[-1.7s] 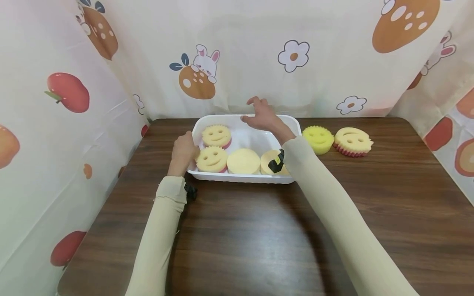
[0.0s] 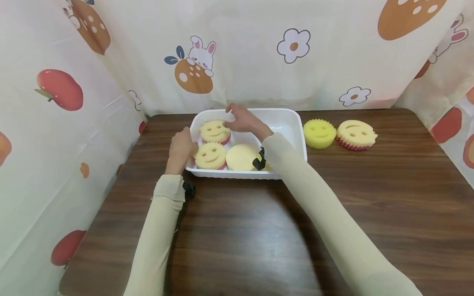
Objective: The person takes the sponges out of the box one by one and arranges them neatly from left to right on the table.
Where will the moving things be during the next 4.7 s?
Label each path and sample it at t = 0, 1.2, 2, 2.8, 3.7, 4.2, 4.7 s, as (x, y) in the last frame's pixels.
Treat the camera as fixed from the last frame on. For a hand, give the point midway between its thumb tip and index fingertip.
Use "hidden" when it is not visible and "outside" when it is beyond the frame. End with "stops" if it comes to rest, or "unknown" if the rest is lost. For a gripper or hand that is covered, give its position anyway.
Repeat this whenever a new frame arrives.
right hand: (225, 118) (222, 125) (223, 126) (225, 131) (225, 129) (227, 124) (230, 122)

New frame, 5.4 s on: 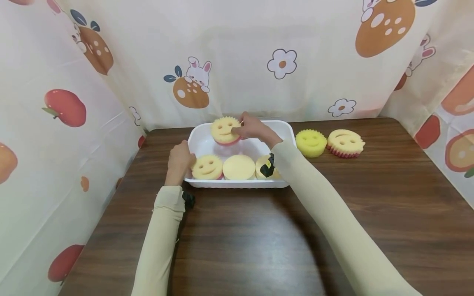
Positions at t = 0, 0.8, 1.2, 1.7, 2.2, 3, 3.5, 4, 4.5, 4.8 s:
yellow and pink smiley sponge: (226, 131) (241, 126) (248, 123) (256, 122) (266, 119) (293, 117) (308, 118) (323, 119) (344, 121) (354, 122)
right hand: (235, 128) (252, 122) (259, 119) (266, 118) (279, 116) (307, 115) (323, 116) (338, 116) (362, 119) (371, 121)

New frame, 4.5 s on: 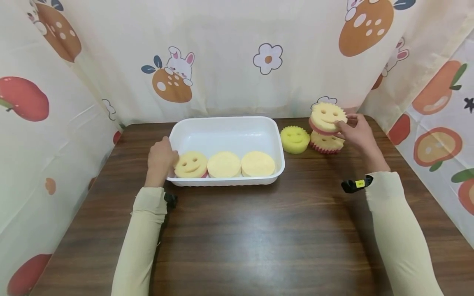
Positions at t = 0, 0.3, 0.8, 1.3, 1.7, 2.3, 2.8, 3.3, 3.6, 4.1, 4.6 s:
yellow and pink smiley sponge: (327, 118) (336, 119) (347, 123) (357, 127) (363, 129) (366, 136) (362, 139) stops
right hand: (344, 117) (352, 119) (361, 124) (372, 126) (381, 129) (383, 136) (380, 140) (380, 139) (381, 140) (379, 139) (375, 130)

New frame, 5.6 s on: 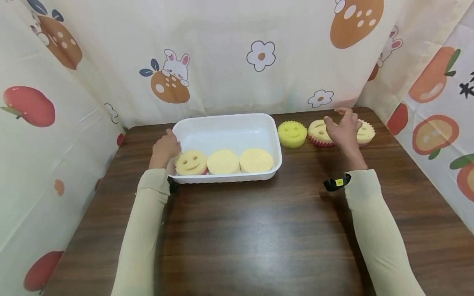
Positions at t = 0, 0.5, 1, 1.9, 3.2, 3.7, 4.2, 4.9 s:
right hand: (335, 112) (309, 110) (290, 112) (273, 118) (261, 131) (258, 135) (251, 144) (246, 148)

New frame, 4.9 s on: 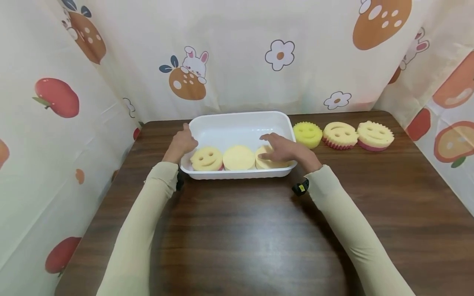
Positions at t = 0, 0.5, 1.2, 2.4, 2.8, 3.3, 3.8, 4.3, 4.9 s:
right hand: (260, 147) (261, 151) (260, 155) (259, 153) (259, 152) (261, 150) (262, 146) (264, 141) (267, 135)

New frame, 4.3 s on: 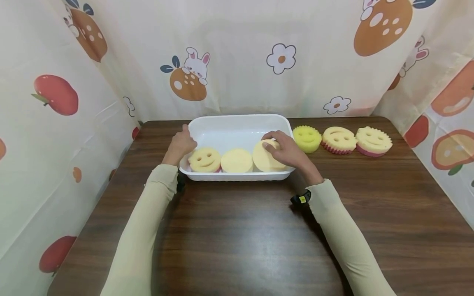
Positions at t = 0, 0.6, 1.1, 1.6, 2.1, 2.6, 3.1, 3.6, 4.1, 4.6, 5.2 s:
plain round pale yellow sponge: (270, 156) (271, 152) (276, 148) (286, 145) (298, 145) (309, 148) (315, 151) (315, 159) (312, 163) stops
right hand: (264, 143) (267, 137) (274, 133) (288, 128) (299, 126) (311, 128) (317, 131) (314, 141) (310, 147) (310, 149) (308, 151)

